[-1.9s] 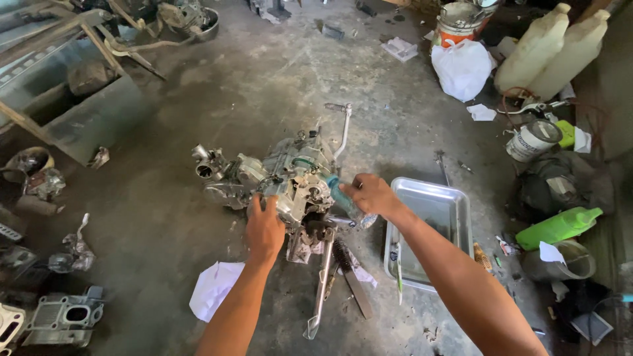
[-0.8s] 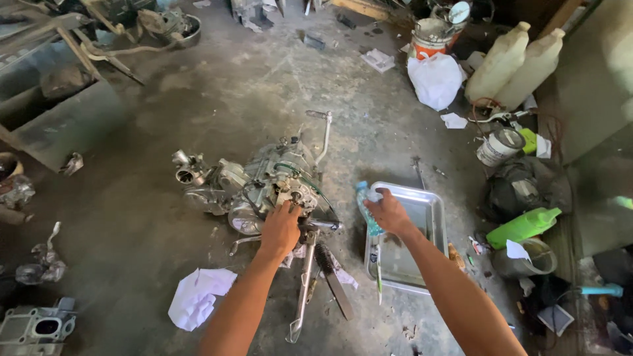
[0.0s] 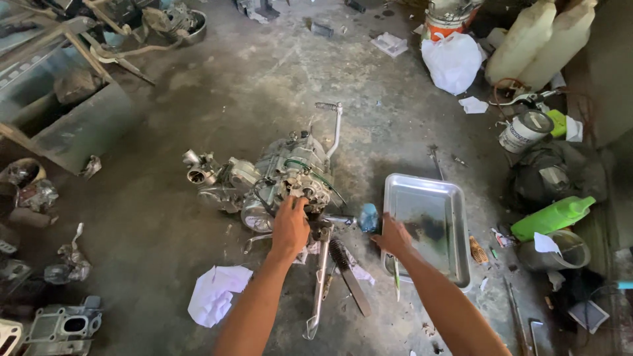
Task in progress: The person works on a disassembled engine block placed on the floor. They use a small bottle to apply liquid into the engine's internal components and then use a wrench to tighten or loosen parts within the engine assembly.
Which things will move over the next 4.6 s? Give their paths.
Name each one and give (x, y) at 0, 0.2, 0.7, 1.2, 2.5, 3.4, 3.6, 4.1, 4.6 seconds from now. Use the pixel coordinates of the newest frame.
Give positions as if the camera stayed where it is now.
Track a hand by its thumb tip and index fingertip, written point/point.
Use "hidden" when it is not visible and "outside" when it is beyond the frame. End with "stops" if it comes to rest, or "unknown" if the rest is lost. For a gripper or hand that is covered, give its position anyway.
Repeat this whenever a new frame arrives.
white and green toothbrush: (397, 276) (396, 273) (405, 278) (380, 213) (320, 222) (312, 237) (313, 236) (321, 228) (311, 241)
left hand: (302, 216)/(306, 204) (296, 213)/(297, 201) (299, 213)/(303, 203) (306, 202)/(306, 193) (304, 197)/(302, 185) (286, 190)/(291, 190) (285, 193)/(301, 183) (287, 192)/(287, 196) (288, 186)/(297, 197)
right hand: (373, 238)/(384, 215) (392, 253)/(401, 249) (399, 268)/(403, 270) (385, 220)/(384, 214) (326, 229)/(326, 223) (315, 228)/(319, 240) (318, 228)/(321, 238) (335, 231)/(321, 217) (316, 230)/(328, 242)

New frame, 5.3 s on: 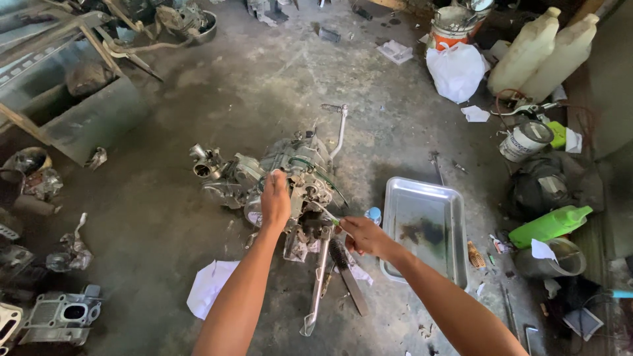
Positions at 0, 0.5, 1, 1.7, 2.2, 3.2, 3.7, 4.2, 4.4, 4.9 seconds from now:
white and green toothbrush: (332, 218) (346, 202) (329, 188) (328, 195) hidden hidden (324, 183) (324, 183) (328, 174) (325, 187)
left hand: (279, 173)/(286, 176) (291, 211)/(289, 205) (293, 207)/(271, 193) (287, 210)/(272, 193) (288, 211)/(273, 193) (293, 212)/(281, 197) stops
right hand: (342, 223)/(338, 236) (348, 209)/(349, 204) (340, 192)/(336, 189) (340, 202)/(339, 204) (333, 203)/(328, 193) (336, 195)/(329, 191) (335, 189)/(329, 189) (332, 188)/(327, 187) (332, 176)/(325, 174) (330, 193)/(328, 190)

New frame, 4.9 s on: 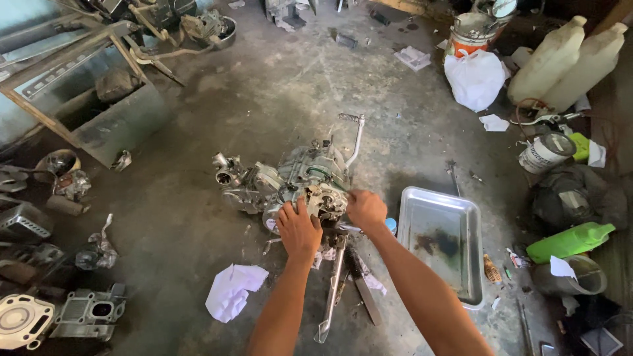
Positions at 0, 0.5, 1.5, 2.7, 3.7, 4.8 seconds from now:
white and green toothbrush: (344, 193) (344, 191) (342, 192) (331, 206) (338, 201) (335, 205)
left hand: (312, 216)/(301, 200) (311, 216)/(301, 202) (315, 218)/(303, 201) (310, 228)/(295, 208) (308, 225)/(294, 207) (300, 221)/(293, 202)
right hand: (349, 199)/(347, 196) (347, 194)/(349, 196) (344, 198)/(347, 197) (335, 213)/(338, 208) (339, 204)/(344, 204) (335, 207)/(339, 206)

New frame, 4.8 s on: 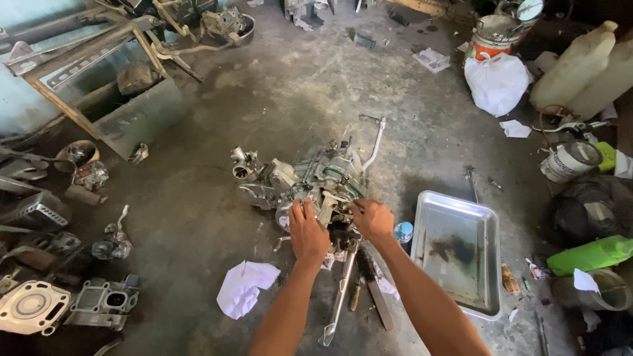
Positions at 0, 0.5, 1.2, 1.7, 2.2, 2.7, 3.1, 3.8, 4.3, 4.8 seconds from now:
white and green toothbrush: (350, 205) (353, 204) (350, 203) (347, 206) (347, 203) hidden hidden (350, 203) (346, 209) (342, 216)
right hand: (351, 206)/(354, 205) (356, 207)/(360, 204) (354, 205)/(358, 206) (352, 210)/(353, 213) (350, 212)/(355, 213) (355, 200)/(353, 198) (356, 200)/(359, 204) (352, 207)/(358, 211) (347, 211)/(354, 219) (350, 214)/(349, 216)

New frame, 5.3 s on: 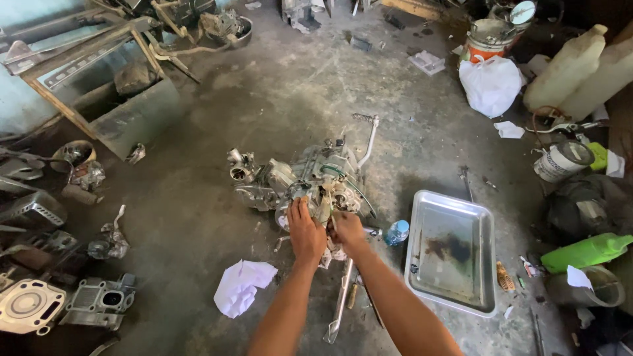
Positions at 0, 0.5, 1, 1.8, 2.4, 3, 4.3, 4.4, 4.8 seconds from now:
white and green toothbrush: (334, 222) (334, 213) (337, 207) (338, 210) (333, 209) (331, 209) (338, 210) (341, 211) (344, 210)
right hand: (332, 213)/(328, 218) (338, 222)/(344, 225) (341, 213)/(347, 218) (338, 214)/(349, 220) (336, 213)/(339, 224) (334, 213)/(336, 223) (344, 216)/(350, 217) (346, 218)/(352, 219) (351, 215)/(356, 216)

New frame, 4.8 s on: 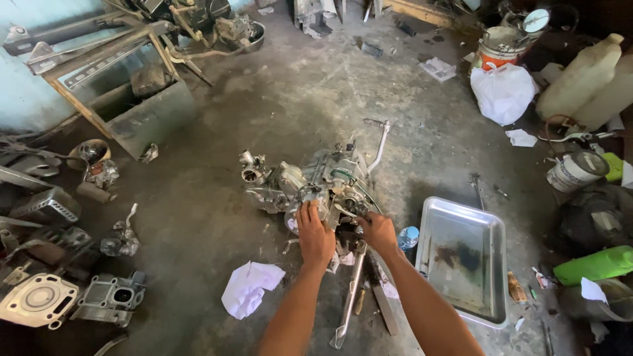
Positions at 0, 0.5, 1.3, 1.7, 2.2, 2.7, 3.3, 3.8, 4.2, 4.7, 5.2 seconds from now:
right hand: (358, 220)/(364, 221) (353, 218)/(358, 229) (361, 221)/(370, 224) (365, 220)/(373, 222) (360, 236)/(360, 239) (355, 226)/(361, 237) (359, 233)/(360, 242) (357, 227)/(362, 228) (347, 228)/(347, 241) (351, 228)/(352, 237) (358, 232)/(362, 235)

